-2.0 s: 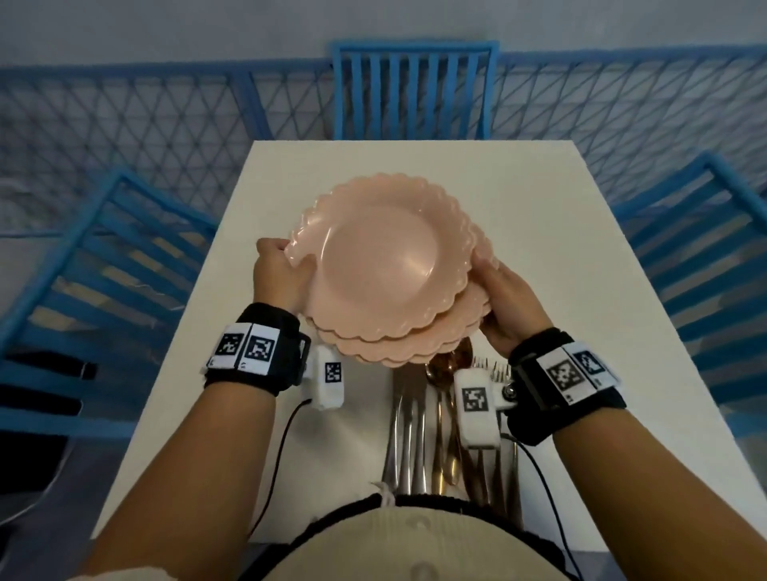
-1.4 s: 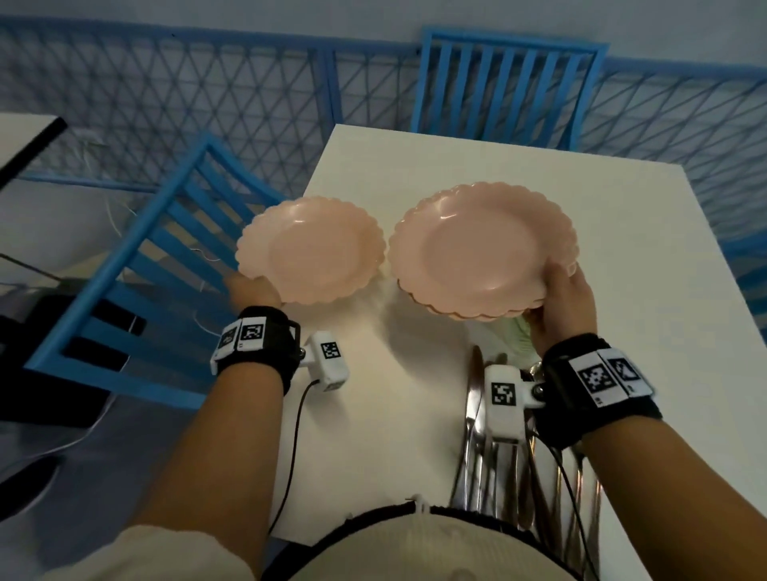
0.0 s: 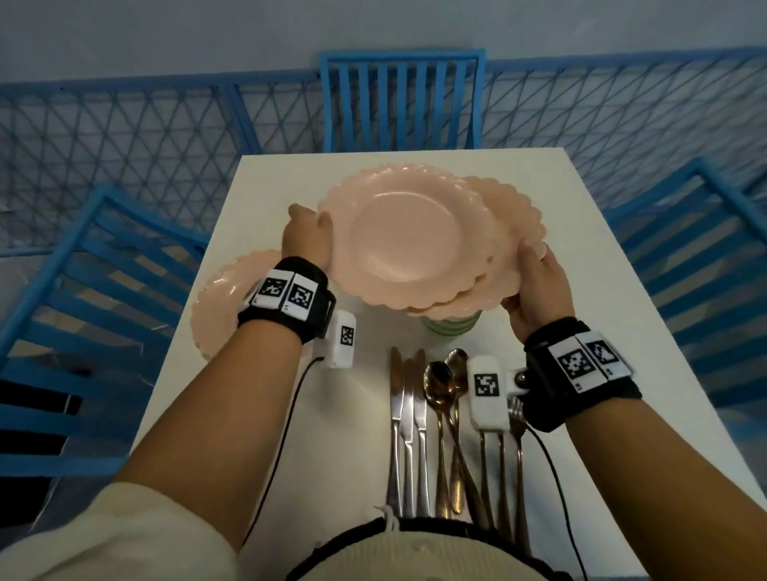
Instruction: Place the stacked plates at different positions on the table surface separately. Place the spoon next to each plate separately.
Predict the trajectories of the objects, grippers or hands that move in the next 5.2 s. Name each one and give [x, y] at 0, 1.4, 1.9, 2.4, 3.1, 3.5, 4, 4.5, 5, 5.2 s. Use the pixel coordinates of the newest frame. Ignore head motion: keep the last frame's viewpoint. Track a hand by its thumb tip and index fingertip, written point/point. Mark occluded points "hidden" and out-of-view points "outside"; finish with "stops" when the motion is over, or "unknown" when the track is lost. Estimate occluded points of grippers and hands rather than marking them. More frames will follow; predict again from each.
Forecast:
pink scalloped plate: [406, 236] [406, 174] stops
pink scalloped plate: [473, 249] hidden [544, 238] [556, 258] [570, 283] stops
copper spoon: [453, 429] [453, 429] [453, 429] [453, 429] [453, 429] [453, 429] [442, 426] [434, 411] [396, 378] [362, 363]
copper spoon: [441, 434] [441, 434] [441, 434] [441, 434] [441, 434] [441, 434] [439, 435] [436, 413] [397, 379] [362, 364]
copper spoon: [455, 425] [455, 425] [455, 425] [455, 425] [455, 425] [455, 425] [455, 425] [433, 410] [395, 375] [363, 360]
left hand: [322, 211]/[307, 213] [375, 206]/[364, 208] [386, 233]/[392, 230] unknown

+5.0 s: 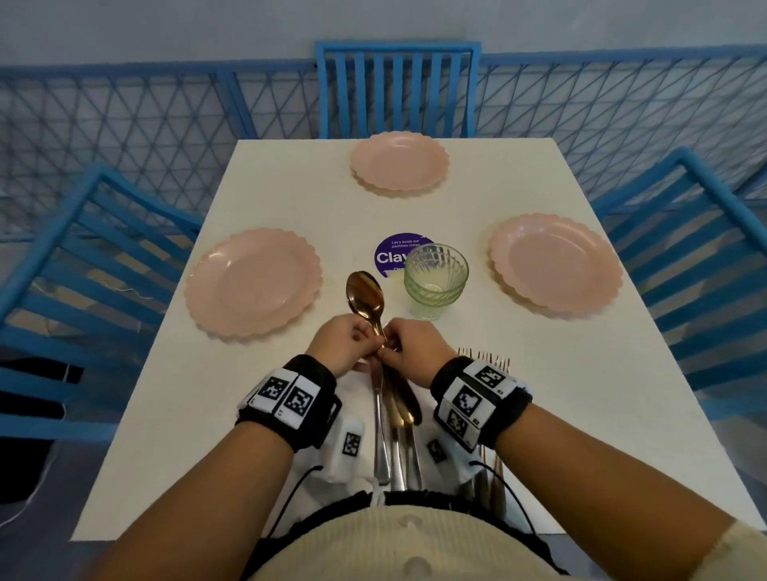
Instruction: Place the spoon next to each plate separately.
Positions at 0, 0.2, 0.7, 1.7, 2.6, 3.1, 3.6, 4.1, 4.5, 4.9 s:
copper spoon: [385, 347] [353, 332] [277, 339] [257, 351] [238, 355] [228, 353] [213, 359] stops
copper spoon: [385, 347] [353, 332] [348, 331] [356, 323] [348, 327] [350, 329] [350, 309] [444, 262] [568, 192] [560, 165]
copper spoon: [385, 347] [354, 332] [350, 331] [360, 323] [352, 327] [354, 330] [353, 309] [439, 262] [485, 250] [499, 268]
left hand: [385, 337]/[378, 343] [346, 321]/[344, 324] [272, 338]/[277, 341] [244, 316]/[252, 310] [228, 357]/[238, 344] [222, 357]/[232, 343] [321, 292]/[323, 297] [442, 247]/[448, 254] [508, 230]/[515, 237] [523, 238]/[533, 240]
right hand: [379, 344]/[384, 337] [345, 331]/[352, 324] [331, 331]/[332, 324] [336, 323]/[336, 316] [334, 329]/[331, 323] [335, 332]/[333, 325] [337, 313]/[335, 304] [445, 263]/[442, 264] [574, 193]/[566, 186] [571, 160]/[562, 162]

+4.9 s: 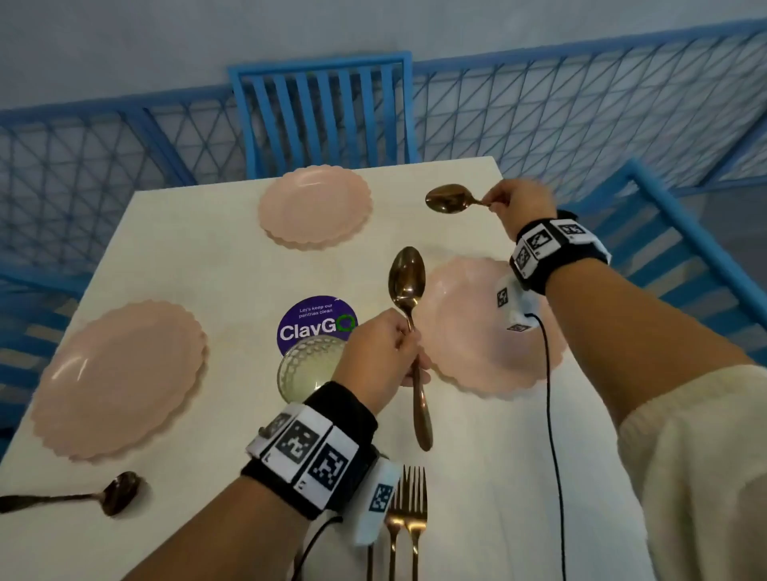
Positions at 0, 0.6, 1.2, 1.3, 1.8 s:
copper spoon: [485, 202] [457, 247] stops
copper spoon: [413, 345] [398, 320] [399, 316] [395, 316] [394, 323]
left hand: [419, 330]/[426, 337] [400, 311]/[407, 309] [402, 306]/[408, 303] [398, 306]/[404, 303] [394, 315]/[403, 311]
right hand: [492, 202]/[483, 202] [466, 237]/[454, 240] [470, 236]/[469, 235] [471, 235]/[471, 233] [450, 242]/[458, 238]

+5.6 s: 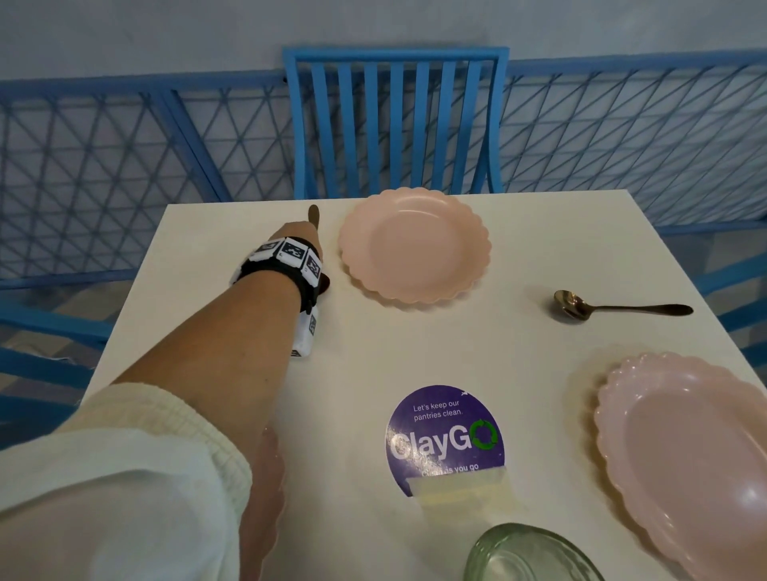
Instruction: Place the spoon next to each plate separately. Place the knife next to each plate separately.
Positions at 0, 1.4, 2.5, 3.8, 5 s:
silver table knife: hidden outside outside [391, 534] outside
silver table knife: hidden outside outside [401, 512] [371, 534]

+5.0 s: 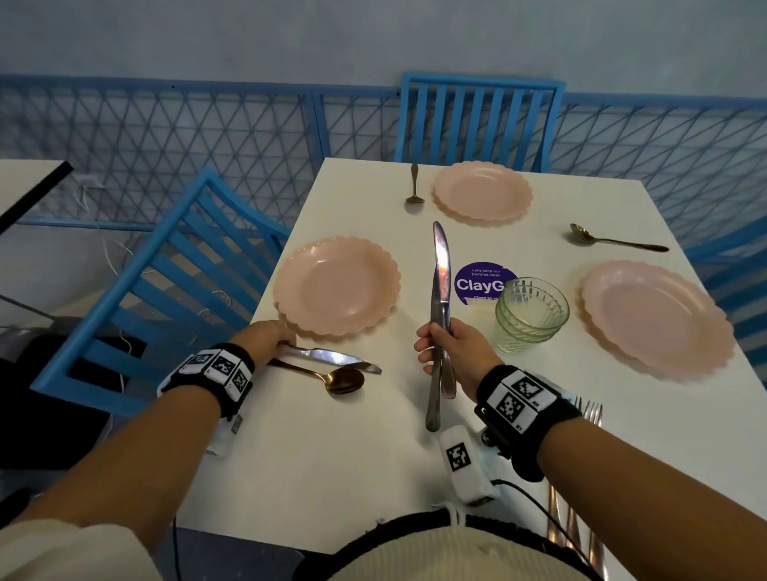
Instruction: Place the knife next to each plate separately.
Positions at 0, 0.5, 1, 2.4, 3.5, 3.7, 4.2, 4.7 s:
silver table knife: [312, 353] [314, 351] [310, 347] [365, 353] [365, 353] [365, 353] [365, 353] hidden
silver table knife: [436, 341] [445, 338] [443, 339] [439, 335] [556, 222] [606, 208] [657, 227] [617, 254]
silver table knife: [445, 308] [453, 307] [451, 308] [451, 303] [487, 232] [507, 205] [497, 218] [490, 233]
left hand: [289, 348]/[293, 349] [293, 343]/[298, 338] [291, 340]/[294, 336] [391, 340]/[379, 343] [495, 258]/[499, 251] [514, 226]/[516, 220] [503, 230]/[508, 224] [502, 237]/[505, 234]
right hand: [432, 325]/[421, 334] [440, 321]/[429, 330] [440, 325]/[430, 334] [438, 318]/[429, 326] [538, 222]/[519, 222] [610, 197]/[576, 211] [675, 224]/[664, 225] [637, 244]/[618, 250]

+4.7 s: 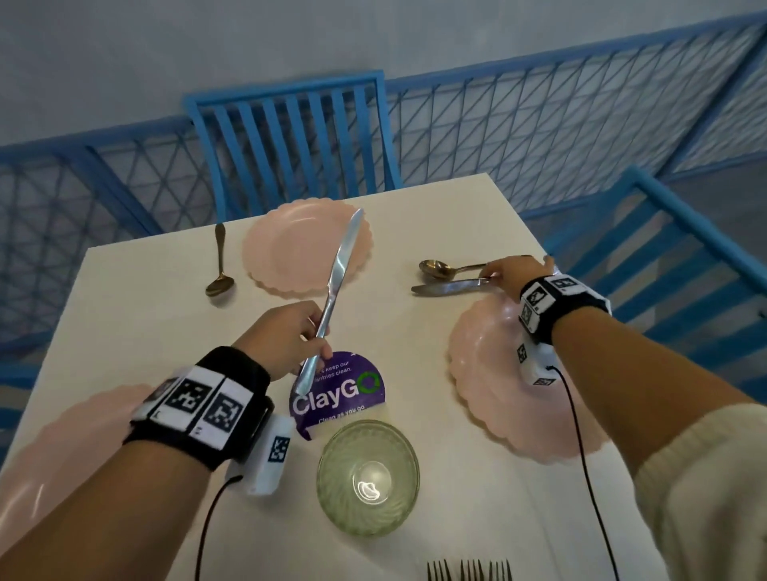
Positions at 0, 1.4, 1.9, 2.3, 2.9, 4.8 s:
copper spoon: [473, 267] [473, 267] [478, 272] [479, 275] [491, 273] [494, 275]
silver table knife: [330, 302] [355, 292] [347, 290] [343, 294] [344, 294] hidden
left hand: [321, 340]/[324, 334] [342, 327]/[348, 323] [333, 327]/[340, 322] stops
right hand: [497, 273]/[481, 279] [497, 289]/[491, 273] [494, 289]/[493, 283] [485, 287]/[487, 277] [499, 288]/[497, 275] unknown

